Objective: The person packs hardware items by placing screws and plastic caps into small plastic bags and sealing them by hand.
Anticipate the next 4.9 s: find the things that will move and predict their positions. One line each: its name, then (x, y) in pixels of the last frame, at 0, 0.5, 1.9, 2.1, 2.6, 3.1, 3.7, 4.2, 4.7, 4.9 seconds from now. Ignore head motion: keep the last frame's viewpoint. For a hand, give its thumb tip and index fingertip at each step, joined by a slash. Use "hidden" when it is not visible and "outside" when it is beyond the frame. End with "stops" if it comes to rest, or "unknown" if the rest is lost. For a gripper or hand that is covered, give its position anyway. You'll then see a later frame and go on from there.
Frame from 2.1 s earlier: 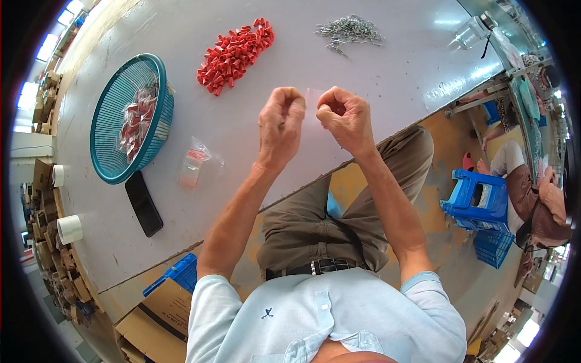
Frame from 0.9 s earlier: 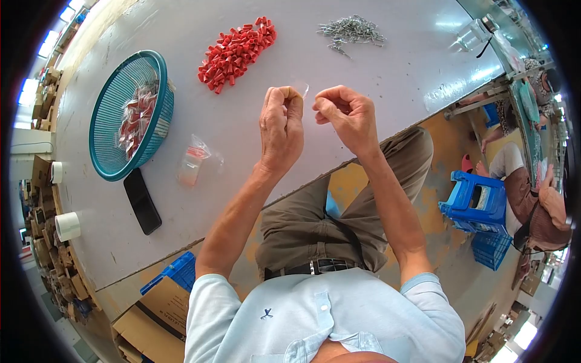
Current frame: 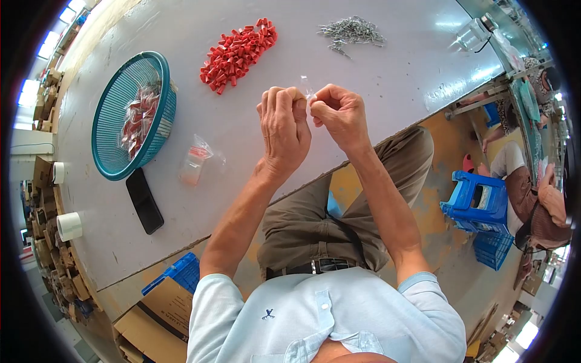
small clear zip bag: (308, 92) (310, 92) (308, 81) (305, 79) (289, 75) (285, 79) (287, 86) (288, 87) (304, 104) (304, 104)
pinch of small silver screws: hidden hidden hidden hidden (321, 59) (290, 74) (287, 85) hidden hidden hidden
left hand: (300, 100)/(300, 101) (308, 103)/(302, 99) (298, 87)/(299, 83) (296, 86)/(295, 82) (278, 82)/(277, 79) (276, 81)/(277, 81) (283, 86)/(285, 87) (281, 91)/(285, 90) (296, 104)/(297, 101) (295, 105)/(296, 102)
right hand: (314, 104)/(313, 106) (322, 101)/(319, 103) (327, 57)/(330, 55) (315, 64)/(320, 59) (318, 54)/(321, 56) (294, 70)/(290, 72) (293, 87)/(288, 81) (294, 91)/(291, 83) (245, 80)/(239, 72) (235, 90)/(227, 82)

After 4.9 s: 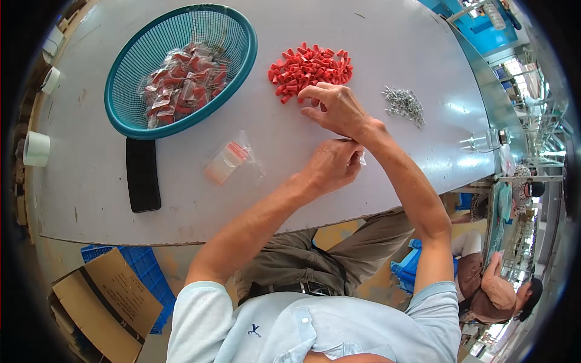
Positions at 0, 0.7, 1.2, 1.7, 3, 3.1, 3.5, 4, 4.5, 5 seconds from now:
small clear zip bag: (362, 159) (355, 140) (361, 145) (356, 143) (360, 140) (362, 143) (362, 149) (365, 151) (366, 157) (367, 163)
red plastic cap: hidden (375, 133) (365, 138) (355, 143) hidden hidden hidden hidden hidden hidden
left hand: (354, 155)/(356, 153) (350, 137)/(350, 135) (357, 142)/(358, 140) (349, 138)/(350, 135) (355, 137)/(355, 136) (357, 139)/(357, 137) (359, 145)/(360, 143) (362, 143)/(361, 147) (366, 148)/(359, 146) (367, 152)/(362, 151)
right hand: (305, 110)/(302, 98) (380, 138)/(379, 123) (365, 146)/(362, 142) (367, 140)/(368, 137) (376, 150)/(374, 144) (372, 147)/(371, 140) (366, 148)/(364, 148) (375, 149)/(375, 144) (371, 152)/(369, 148) (379, 161)/(375, 159)

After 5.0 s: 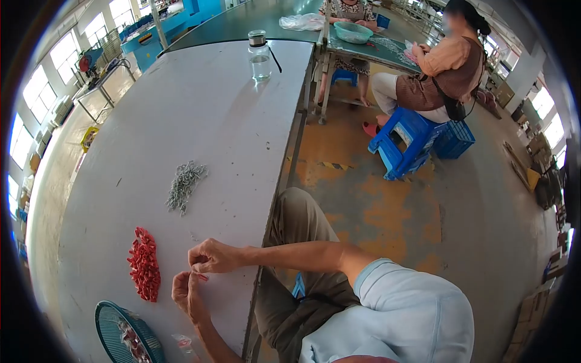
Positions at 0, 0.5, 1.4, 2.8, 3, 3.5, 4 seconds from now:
left hand: (192, 273)/(192, 274) (194, 269)/(197, 271) (194, 273)/(195, 276) (188, 276)/(188, 277) stops
right hand: (198, 267)/(197, 268) (196, 263)/(194, 266) (196, 266)/(195, 268) (197, 272)/(196, 272) (196, 279)/(194, 279) (191, 274)/(193, 274) (191, 273)/(192, 273)

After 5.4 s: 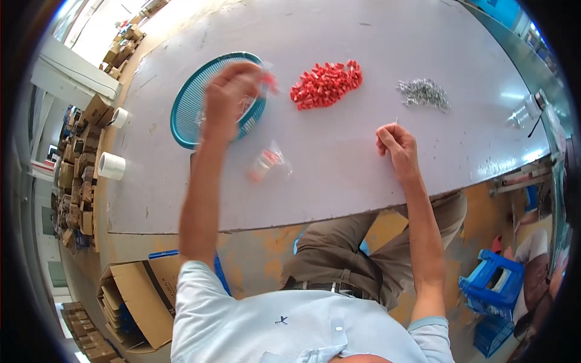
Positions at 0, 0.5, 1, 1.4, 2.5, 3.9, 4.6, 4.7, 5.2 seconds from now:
clear pack of red-striped zip bags: (267, 162) (267, 161) (314, 150) (314, 151) (315, 154) (305, 158) (304, 155) (301, 153) (312, 154)
left hand: (254, 75)/(262, 70) (260, 172)/(258, 156) (301, 163)/(301, 155) (303, 163)/(301, 159) (298, 166)/(295, 163) (292, 152)/(294, 153) (289, 152)/(290, 150) (284, 149)/(284, 145) (293, 153)/(294, 149)
right hand: (382, 129)/(379, 134) (358, 142)/(358, 144) (323, 147)/(319, 145) (320, 146)/(315, 145) (319, 148)/(321, 147) (297, 157)/(301, 152) (302, 153)/(302, 146) (303, 154)/(304, 148) (309, 158)/(307, 153)

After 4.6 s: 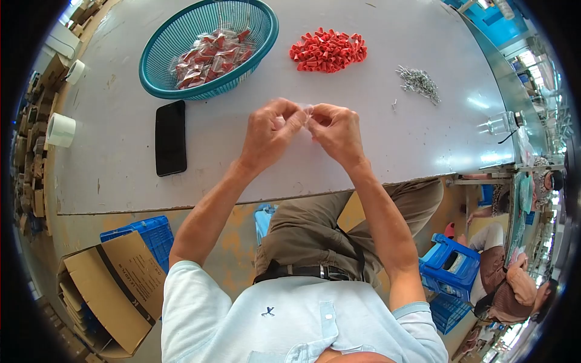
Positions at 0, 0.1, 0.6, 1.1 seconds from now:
right hand: (307, 117)/(307, 110) (308, 118)/(307, 112) (317, 124)/(313, 119) (320, 118)/(317, 118)

